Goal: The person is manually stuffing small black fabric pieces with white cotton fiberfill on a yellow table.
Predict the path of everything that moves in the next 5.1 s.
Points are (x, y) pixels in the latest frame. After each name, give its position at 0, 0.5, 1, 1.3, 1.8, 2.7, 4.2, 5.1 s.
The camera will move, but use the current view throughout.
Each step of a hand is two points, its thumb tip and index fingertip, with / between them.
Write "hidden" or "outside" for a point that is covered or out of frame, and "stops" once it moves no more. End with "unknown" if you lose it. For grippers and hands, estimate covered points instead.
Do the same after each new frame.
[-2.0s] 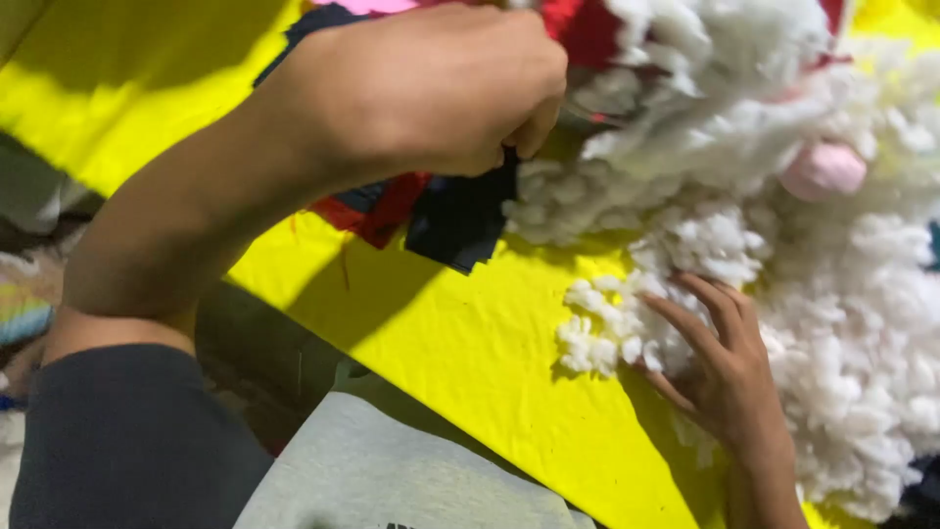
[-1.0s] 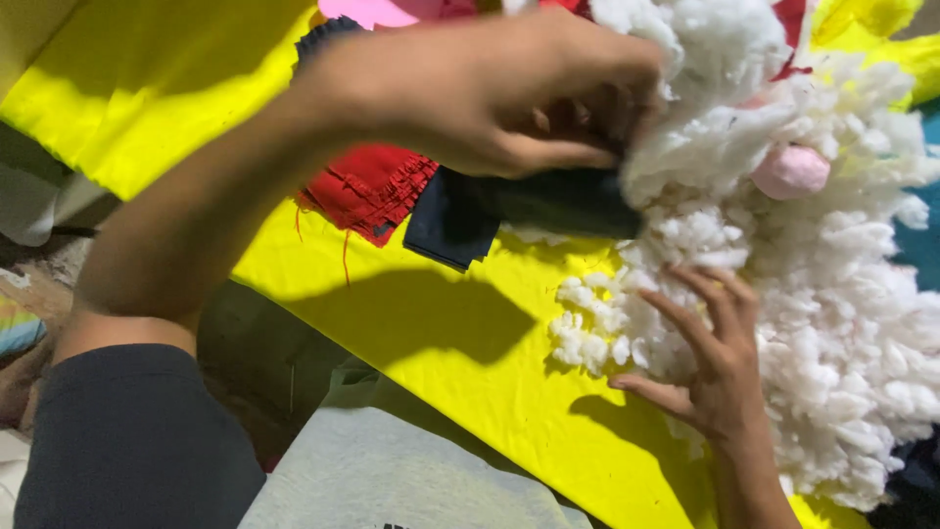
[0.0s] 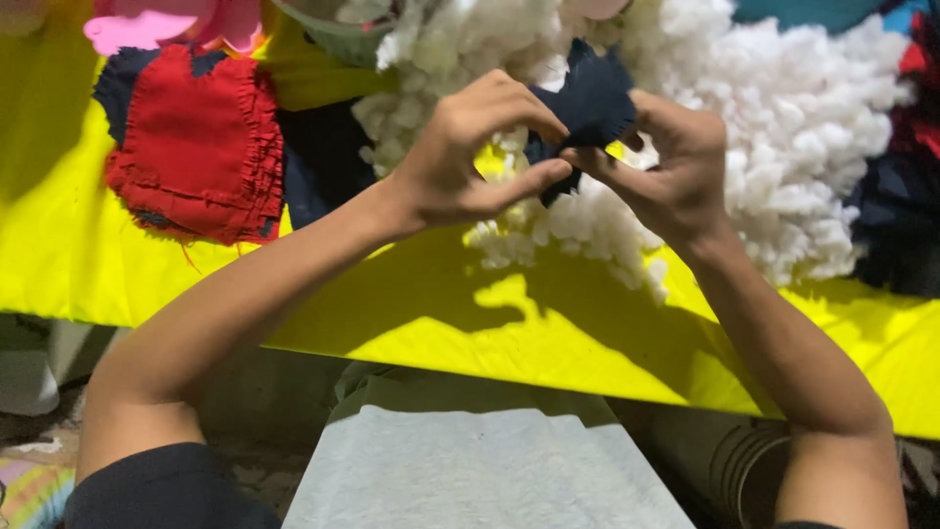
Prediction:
black fabric pouch: (585, 110) (563, 134) (540, 136) (542, 129) (557, 120) (545, 106) (537, 95) (533, 108)
black fabric piece: hidden (492, 58) (366, 88) (349, 108) stops
left hand: (570, 168)/(563, 140) (436, 68)/(448, 57) (368, 102)/(370, 119) (377, 149)/(355, 153) (569, 169)/(557, 149) (541, 142)/(530, 139) (538, 146)/(539, 145) (541, 141)/(543, 141)
right hand: (570, 147)/(601, 146) (577, 158)/(603, 164) (556, 152)/(583, 124) (576, 139)/(582, 115) (560, 159)/(600, 137) (544, 161)/(589, 93) (546, 164)/(602, 70) (540, 184)/(578, 104)

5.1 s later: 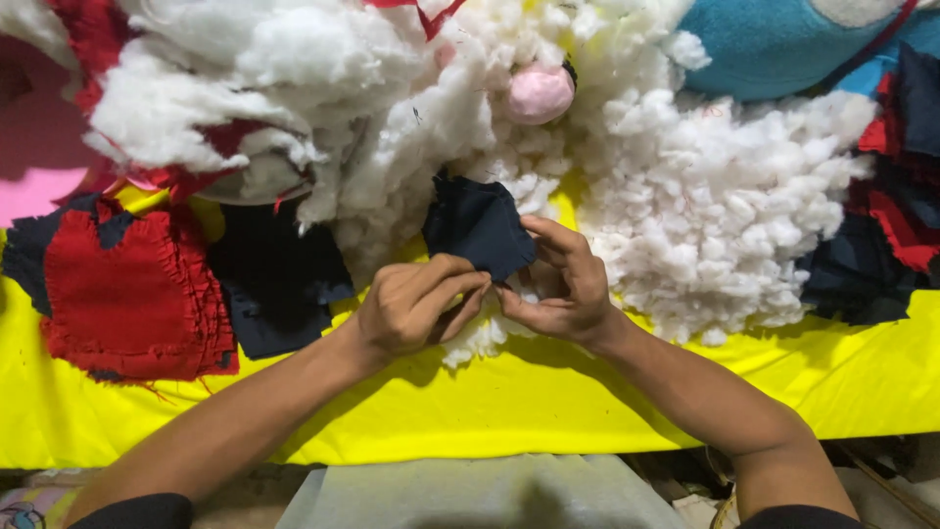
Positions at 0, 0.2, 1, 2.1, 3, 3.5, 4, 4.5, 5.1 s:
black fabric pouch: (477, 228) (482, 233) (483, 233) (485, 251) (479, 251) (484, 264) (471, 354) (476, 331) (484, 346)
white fiberfill tuft: hidden hidden hidden hidden hidden hidden hidden (556, 239) (505, 286)
left hand: (487, 283)/(489, 280) (486, 288)/(489, 284) (493, 300)/(484, 289) (475, 290)/(471, 290) (481, 300)/(474, 296) (465, 305)/(485, 302) (460, 316)/(485, 309) (459, 295)/(480, 294) (480, 309)/(489, 303)
right hand: (495, 287)/(525, 214) (499, 292)/(531, 219) (502, 289)/(540, 213) (500, 291)/(516, 301) (482, 298)/(488, 285) (485, 293)/(496, 286) (522, 314)/(523, 275) (544, 228)/(546, 223) (508, 287)/(512, 288)

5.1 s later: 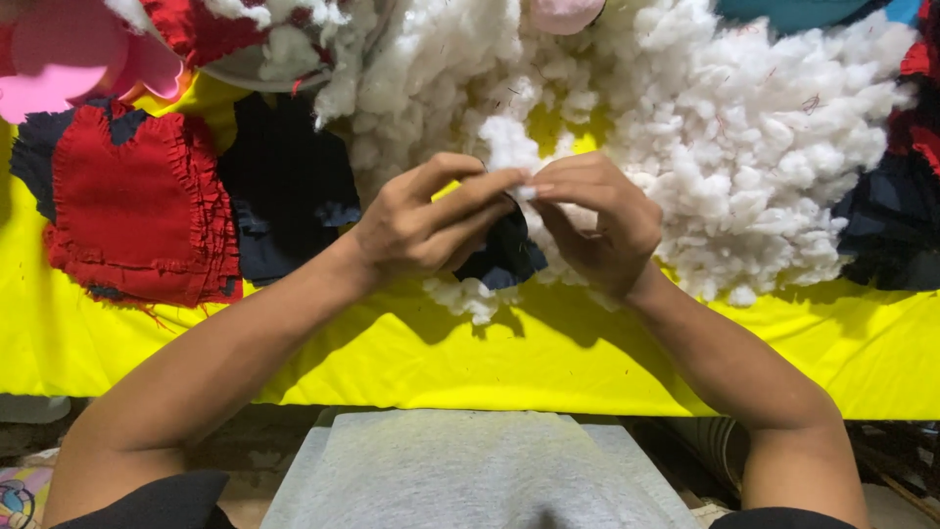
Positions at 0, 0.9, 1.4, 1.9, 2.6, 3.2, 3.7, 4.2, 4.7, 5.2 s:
black fabric pouch: (502, 247) (489, 237) (481, 242) (487, 240) (482, 241) (482, 251) (480, 252) (493, 248) (482, 238) (492, 243)
white fiberfill tuft: (526, 190) (514, 199) (505, 224) (506, 225) (501, 223) (499, 230) (501, 238) hidden hidden hidden
left hand: (500, 202)/(509, 204) (489, 190)/(499, 189) (492, 197)/(507, 197) (496, 195)/(510, 204) (487, 200)/(504, 199) (491, 213)/(505, 210) (484, 205)/(503, 208) (502, 218)/(516, 226) (483, 194)/(502, 207) (495, 213)/(513, 222)
right hand: (528, 193)/(533, 189) (512, 222)/(521, 202) (518, 232)/(513, 234) (512, 229)/(497, 229) (506, 239)/(533, 225) (509, 232)/(501, 234) (508, 234)/(500, 244) (492, 275)/(512, 261) (502, 261)/(497, 235) (487, 277)/(507, 256)

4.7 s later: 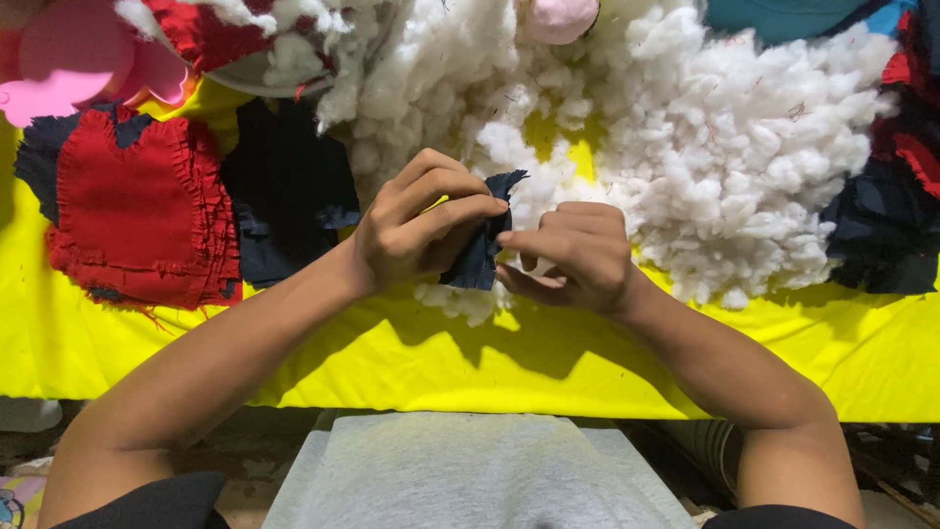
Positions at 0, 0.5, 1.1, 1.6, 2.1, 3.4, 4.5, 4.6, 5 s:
black fabric pouch: (480, 240) (490, 246) (509, 228) (498, 248) (494, 256) (435, 174) (458, 201) stops
white fiberfill tuft: hidden hidden hidden hidden hidden (550, 185) (532, 203) (530, 209) (542, 215)
left hand: (481, 196)/(500, 209) (493, 216)/(510, 224) (513, 303)/(524, 166) (452, 287)/(529, 192) (453, 300)/(529, 206) (475, 188)/(453, 160) (496, 204)/(512, 175) (495, 203)/(511, 179) (492, 197)/(510, 178)
right hand: (500, 263)/(495, 237) (485, 280)/(504, 258) (520, 252)/(520, 237) (516, 270)/(511, 249) (506, 265)/(510, 252) (547, 181)/(558, 189) (529, 193)/(538, 199) (527, 198)/(534, 207) (531, 211)/(549, 220)

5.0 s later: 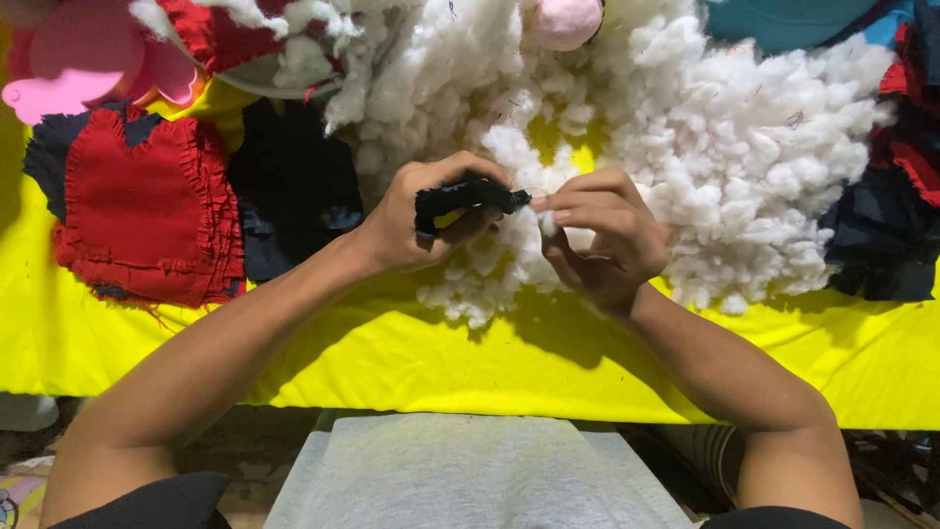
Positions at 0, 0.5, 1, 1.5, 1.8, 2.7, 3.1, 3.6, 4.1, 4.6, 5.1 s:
black fabric pouch: (467, 198) (469, 198) (486, 222) (496, 262) (487, 267) (477, 276) (479, 276) (478, 292) (477, 279) (478, 281) (484, 292)
white fiberfill tuft: (545, 217) (544, 205) (542, 214) (514, 231) (511, 238) (506, 241) (504, 242) (506, 245) hidden hidden hidden
left hand: (496, 199)/(515, 181) (496, 202)/(514, 185) (423, 297)/(524, 209) (509, 232)/(509, 231) (508, 229)/(506, 231) (492, 222)/(497, 224) (491, 220)/(499, 223) (495, 231)/(502, 230) (496, 230)/(505, 230) (498, 227)/(502, 225) (495, 244)/(517, 235)
right hand: (535, 214)/(552, 222) (535, 202)/(555, 211) (529, 204)/(549, 216) (520, 230)/(519, 245) (522, 239)/(517, 249) (514, 254)/(495, 250) (507, 254)/(500, 252) (517, 249)/(514, 263) (502, 268)/(500, 259) (504, 272)/(510, 270) (493, 302)/(481, 251)

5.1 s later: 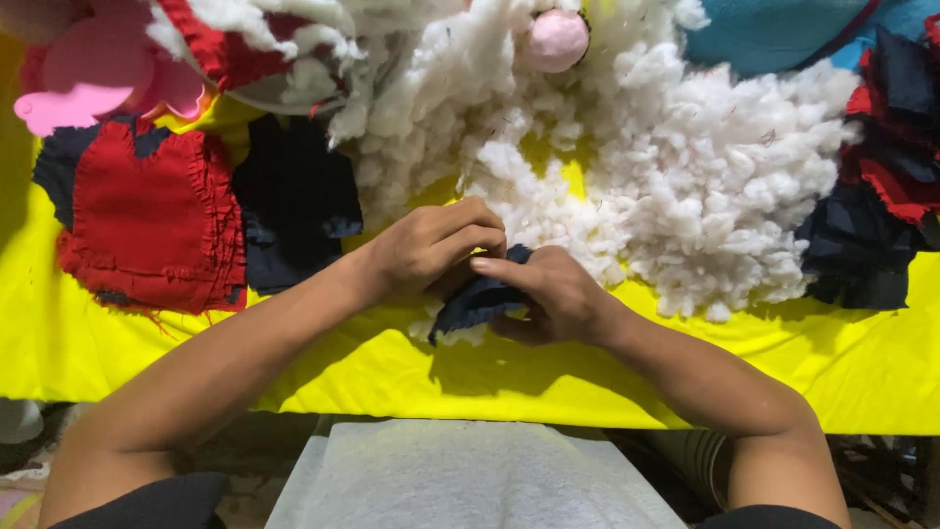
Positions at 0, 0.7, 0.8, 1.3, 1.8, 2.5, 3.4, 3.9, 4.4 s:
black fabric pouch: (479, 297) (475, 296) (475, 296) (514, 233) (484, 237) (483, 235) (494, 238) (489, 224) (488, 225)
left hand: (490, 251)/(510, 242) (495, 245)/(491, 247) (497, 248)/(488, 248) (489, 262)/(511, 212) (468, 249)/(509, 217) (474, 233)/(512, 205) (485, 243)/(518, 213) (474, 208)/(505, 195) (470, 205)/(508, 191)
right hand: (487, 307)/(477, 257) (485, 316)/(479, 224) (483, 323)/(479, 224) (541, 245)/(575, 178) (508, 257)/(554, 166) (508, 272)/(550, 171) (510, 282)/(545, 173) (512, 261)/(560, 164) (502, 266)/(532, 167)

